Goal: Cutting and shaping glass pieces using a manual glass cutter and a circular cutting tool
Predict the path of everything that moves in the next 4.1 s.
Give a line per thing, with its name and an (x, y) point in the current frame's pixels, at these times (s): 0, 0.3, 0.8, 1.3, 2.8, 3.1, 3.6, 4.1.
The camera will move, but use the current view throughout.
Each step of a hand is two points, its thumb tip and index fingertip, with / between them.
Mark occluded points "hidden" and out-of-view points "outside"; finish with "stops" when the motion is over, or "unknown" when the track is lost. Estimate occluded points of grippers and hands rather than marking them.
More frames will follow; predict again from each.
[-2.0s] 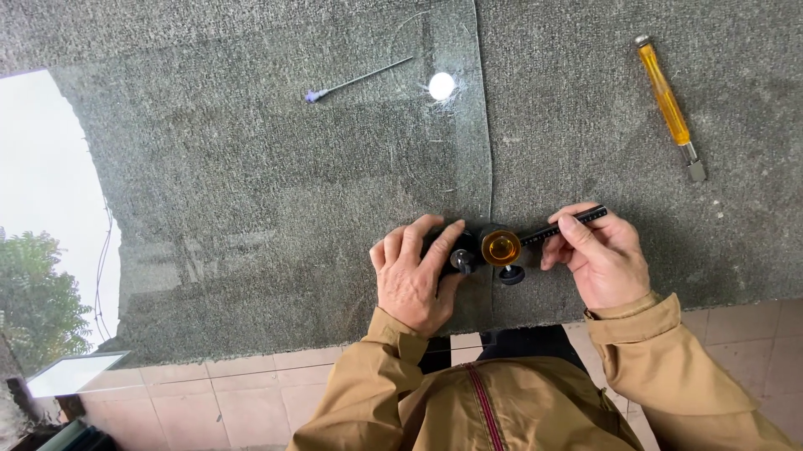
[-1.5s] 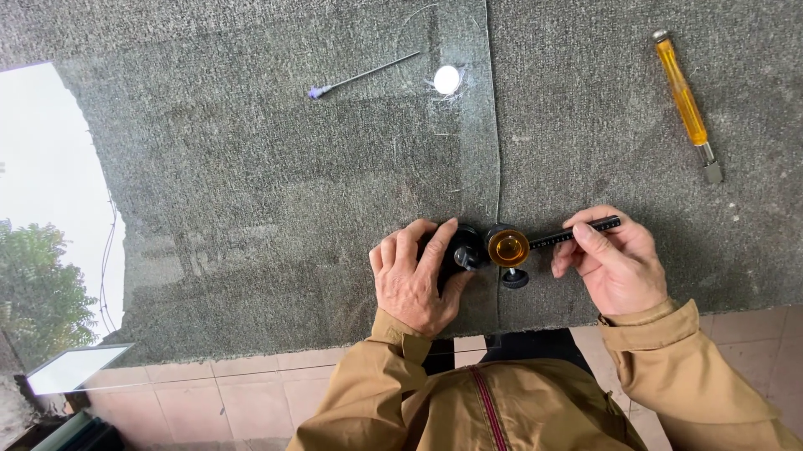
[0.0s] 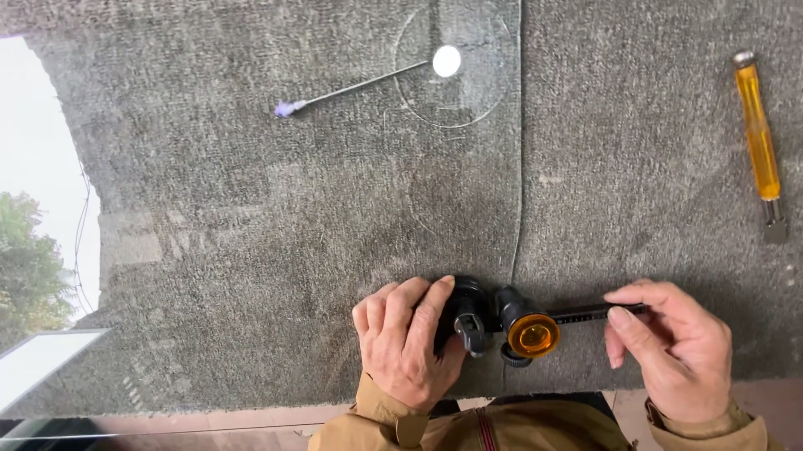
black circular glass cutter with amber knob: (517, 323) (524, 317) (503, 275) (508, 256) (519, 326) (485, 323) (467, 311) (484, 323)
left hand: (457, 314)/(447, 279) (457, 312)/(446, 275) (462, 326)/(442, 272) (458, 325)/(428, 280) (475, 322)/(449, 269) (480, 336)/(452, 273) (464, 321)/(447, 270) (471, 323)/(453, 266)
right hand: (615, 314)/(609, 302) (617, 305)/(613, 295) (568, 161)/(572, 131) (550, 113)/(547, 87) (630, 332)/(640, 314) (472, 376)/(492, 326) (452, 349)/(470, 322) (459, 296)/(494, 305)

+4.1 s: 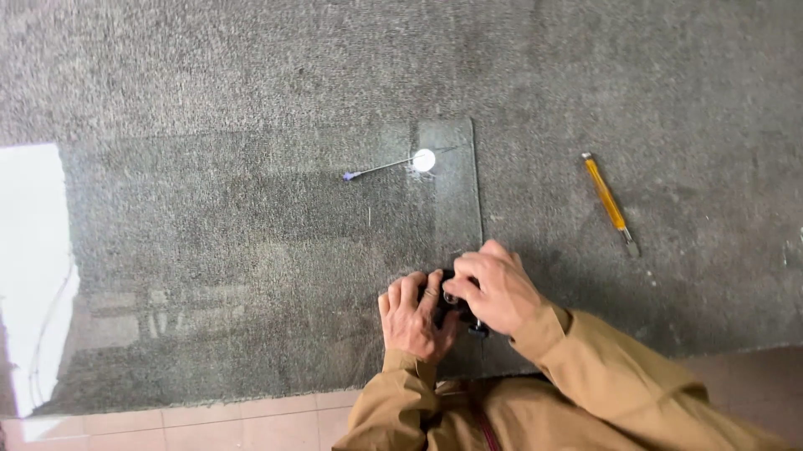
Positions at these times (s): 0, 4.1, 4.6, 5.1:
thin metal swab with purple tip: (380, 167) (433, 314) (422, 258) (481, 244)
right hand: (445, 284)/(466, 290) (451, 345)/(454, 347) (464, 246)/(457, 244) (518, 244)/(512, 244)

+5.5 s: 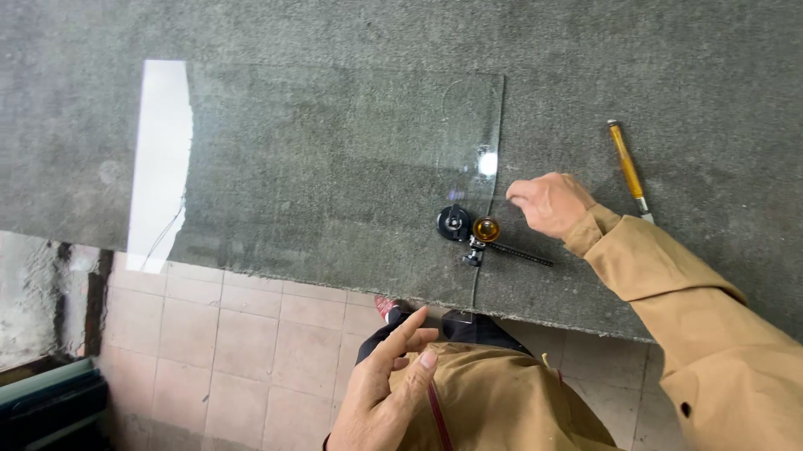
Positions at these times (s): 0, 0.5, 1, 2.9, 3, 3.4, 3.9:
black circular glass cutter with amber knob: (481, 236) (481, 236) (481, 236) (474, 277) (481, 272) (469, 266) (430, 228)
thin metal swab with purple tip: (479, 197) (485, 195) (393, 172) (398, 156) stops
left hand: (430, 355)/(424, 308) (359, 285)/(343, 260) (299, 183)/(262, 165) unknown
right hand: (511, 200)/(507, 204) (525, 183)/(521, 194) (389, 206)/(389, 207) (529, 269)/(536, 268) (534, 259)/(538, 264) (453, 286)/(457, 291) (414, 233)/(424, 234)

